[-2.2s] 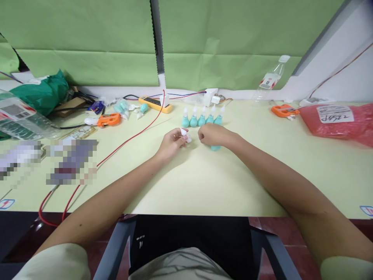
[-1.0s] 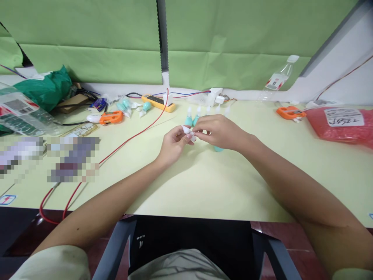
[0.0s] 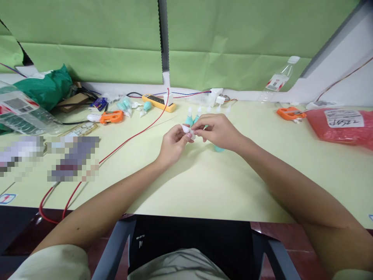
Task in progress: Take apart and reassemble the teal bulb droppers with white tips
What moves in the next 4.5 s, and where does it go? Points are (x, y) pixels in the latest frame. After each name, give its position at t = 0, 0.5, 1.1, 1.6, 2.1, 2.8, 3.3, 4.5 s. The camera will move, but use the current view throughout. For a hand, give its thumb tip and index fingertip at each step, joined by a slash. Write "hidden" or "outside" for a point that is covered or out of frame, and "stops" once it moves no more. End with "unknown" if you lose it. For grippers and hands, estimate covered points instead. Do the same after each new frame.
left hand: (194, 134)/(192, 131) (195, 135)/(193, 133) (198, 136)/(196, 130) (200, 138)/(199, 132) (193, 135)/(190, 123) (193, 134)/(190, 125) (194, 134)/(193, 130) (194, 132)/(188, 130)
right hand: (195, 133)/(192, 134) (193, 135)/(195, 136) (197, 139)/(197, 136) (197, 140)/(198, 137) (192, 143)/(190, 128) (194, 143)/(186, 125) (194, 143)/(186, 122) (201, 136)/(196, 110)

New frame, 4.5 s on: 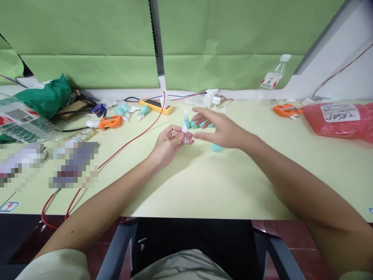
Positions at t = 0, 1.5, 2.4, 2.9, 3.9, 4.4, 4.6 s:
teal rubber bulb: (217, 148) (205, 155) (208, 153) (207, 154) (210, 158) (205, 157) (203, 157)
white tip with clear collar: (185, 133) (195, 141) (198, 143) (195, 148) (199, 155) (195, 146) (193, 144)
left hand: (189, 134)/(183, 132) (202, 144)/(197, 140) (203, 148)/(200, 142) (202, 148)/(198, 150) (201, 159)/(203, 159) (199, 143)/(196, 147) (197, 142)/(196, 146)
right hand: (195, 137)/(190, 112) (196, 161)/(202, 157) (197, 159)/(201, 157) (205, 155)/(206, 157) (206, 168)/(211, 166) (201, 162)/(197, 161) (200, 164)/(197, 162)

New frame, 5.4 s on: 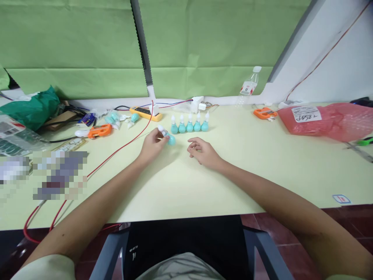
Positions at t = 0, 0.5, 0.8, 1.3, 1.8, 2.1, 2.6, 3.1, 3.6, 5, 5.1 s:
teal rubber bulb: (171, 140) (167, 129) stops
white tip with clear collar: (163, 131) (164, 119) stops
teal rubber bulb: (205, 127) (205, 127) (205, 127) (205, 127) (205, 127) (205, 127) (205, 127) (205, 127) (205, 127) (217, 125) (219, 127)
white dropper tip: (207, 116) (207, 116) (207, 116) (207, 116) (207, 116) (207, 116) (207, 116) (207, 116) (207, 116) (219, 112) (215, 113)
clear plastic collar: (206, 120) (206, 120) (206, 120) (206, 120) (206, 120) (206, 120) (206, 120) (206, 120) (206, 120) (218, 118) (216, 119)
left hand: (170, 137)/(168, 135) (166, 127)/(167, 124) (167, 127)/(167, 124) (168, 136)/(161, 122) (158, 135)/(161, 135) (158, 134)/(161, 133) (156, 136)/(160, 135) (158, 136)/(161, 135) (158, 136)/(161, 134) (149, 130)/(153, 129) (145, 127)/(149, 126)
right hand: (188, 150)/(187, 144) (195, 149)/(193, 153) (194, 150)/(193, 154) (211, 134)/(208, 137) (221, 131)/(221, 131) (222, 130)/(222, 132) (219, 130)/(219, 133) (216, 131)/(217, 134) (217, 131)/(217, 134) (214, 125)/(213, 123) (219, 126)/(214, 125)

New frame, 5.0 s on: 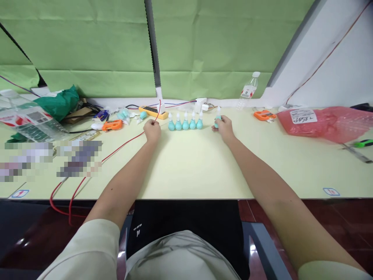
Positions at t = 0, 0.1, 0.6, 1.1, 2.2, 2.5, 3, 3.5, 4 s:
teal rubber bulb: (217, 123) (219, 124) (208, 139) (206, 143) (208, 142) (209, 143) (210, 142) (208, 141) (206, 141)
white dropper tip: (219, 111) (216, 111) (197, 136) (193, 138) (190, 138) (191, 138) (196, 144) stops
clear plastic collar: (219, 116) (217, 117) (200, 137) (197, 140) (202, 134) (203, 136) (206, 133) (203, 132) (199, 133)
left hand: (156, 126)/(160, 125) (153, 122)/(157, 121) (199, 133)/(197, 139) (197, 131)/(194, 145) (195, 137)/(195, 136) (196, 137)/(196, 137) (198, 149)/(198, 146) (199, 139)/(196, 137) (198, 134)/(196, 136)
right hand: (215, 123)/(214, 121) (219, 123)/(215, 123) (200, 133)/(200, 140) (195, 138)/(195, 143) (199, 132)/(199, 136) (201, 135)/(201, 136) (205, 130)/(205, 133) (203, 131)/(201, 132) (202, 136)/(196, 135)

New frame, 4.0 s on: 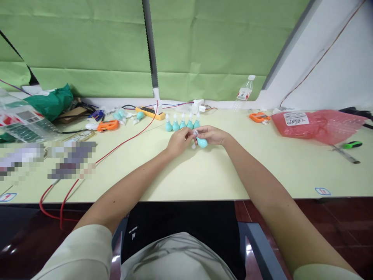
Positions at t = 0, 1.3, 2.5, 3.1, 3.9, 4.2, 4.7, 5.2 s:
teal rubber bulb: (202, 142) (199, 142) (198, 141) (200, 141) (206, 136) (209, 138) stops
clear plastic collar: (196, 135) (193, 132) (193, 130) (194, 131) (201, 128) (203, 129) stops
left hand: (194, 136)/(193, 137) (189, 134)/(189, 135) (189, 133)/(186, 132) (192, 134)/(187, 132) (185, 137)/(188, 134) (186, 143)/(192, 140) (188, 147)/(196, 143) (194, 142)/(200, 140)
right hand: (199, 137)/(193, 136) (195, 134)/(191, 135) (195, 134)/(191, 133) (195, 135)/(191, 134) (201, 130)/(197, 130) (203, 131)/(201, 130) (204, 131)/(202, 130) (205, 129)/(204, 128)

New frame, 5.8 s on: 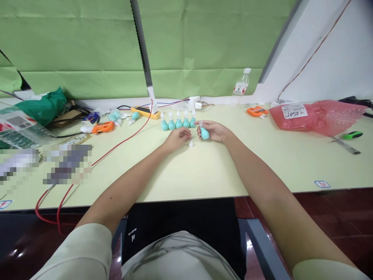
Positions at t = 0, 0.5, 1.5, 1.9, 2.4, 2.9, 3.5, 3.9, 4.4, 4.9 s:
teal rubber bulb: (205, 133) (202, 134) (204, 138) (203, 139) (205, 134) (212, 130) (211, 131) (211, 131) (209, 130) (204, 134)
clear plastic collar: (201, 124) (193, 127) (193, 131) (189, 132) (179, 125) (184, 134) (183, 134) (184, 134) (183, 136) hidden
left hand: (189, 137)/(191, 134) (192, 131)/(189, 123) (196, 129)/(193, 133) (197, 128)/(192, 134) (183, 126)/(183, 127) (183, 136)/(187, 131) (183, 138)/(186, 132) (183, 138)/(186, 131) (183, 140)/(184, 129) (192, 147)/(194, 143)
right hand: (201, 126)/(198, 125) (197, 128)/(191, 129) (199, 134)/(192, 132) (195, 138)/(191, 134) (196, 130)/(192, 129) (203, 124)/(204, 124) (202, 125)/(203, 125) (202, 126)/(202, 126) (205, 128)/(205, 126) (204, 136)/(201, 131)

